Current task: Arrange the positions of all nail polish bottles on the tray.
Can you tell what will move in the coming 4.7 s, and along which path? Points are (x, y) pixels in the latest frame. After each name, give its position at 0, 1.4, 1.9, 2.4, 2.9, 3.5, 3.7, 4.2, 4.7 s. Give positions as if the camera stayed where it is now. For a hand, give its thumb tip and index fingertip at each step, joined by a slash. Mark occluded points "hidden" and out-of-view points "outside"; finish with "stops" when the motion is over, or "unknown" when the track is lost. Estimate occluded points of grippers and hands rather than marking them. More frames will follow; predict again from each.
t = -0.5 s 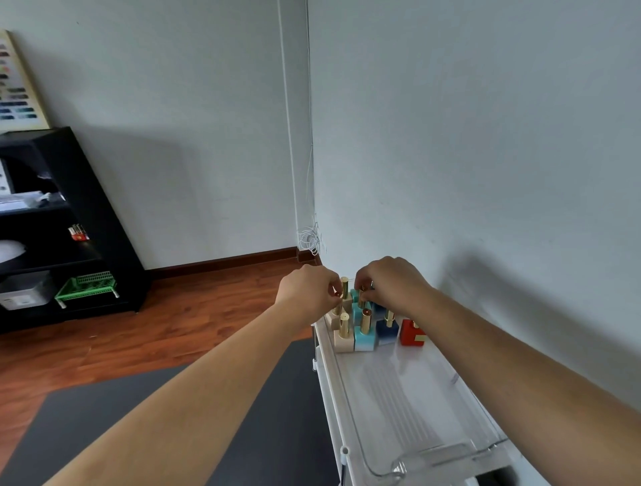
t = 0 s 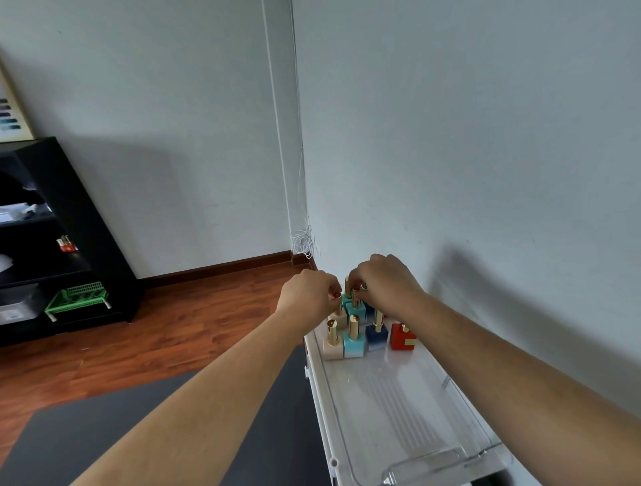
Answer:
beige nail polish bottle: (333, 345) (333, 345) (333, 345) (333, 345) (333, 348) (339, 327) stops
light blue nail polish bottle: (354, 342) (354, 342) (354, 342) (354, 342) (353, 344) (357, 325) (359, 322) stops
navy blue nail polish bottle: (377, 335) (380, 330) (381, 318) stops
red nail polish bottle: (403, 337) (404, 331) (401, 314) stops
left hand: (336, 295)/(339, 290) (383, 307)/(384, 298) (383, 293)/(386, 282) (362, 272)/(362, 264) (339, 326)/(337, 315) (342, 307)/(342, 299) (343, 304)/(342, 297) (335, 317)/(326, 305) (343, 318)/(326, 318)
right hand: (355, 286)/(346, 283) (407, 310)/(398, 296) (403, 295)/(393, 280) (394, 273)/(389, 261) (349, 329)/(344, 310) (358, 305)/(347, 293) (361, 301)/(350, 290) (403, 297)/(405, 283) (397, 316)/(401, 297)

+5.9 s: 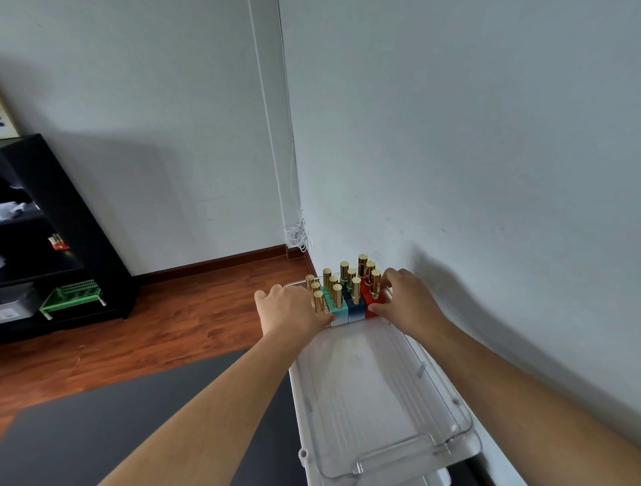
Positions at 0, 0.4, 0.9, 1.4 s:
left hand: (335, 308)/(305, 312) (340, 310)/(306, 313) (334, 312)/(300, 298) (333, 311)/(302, 308)

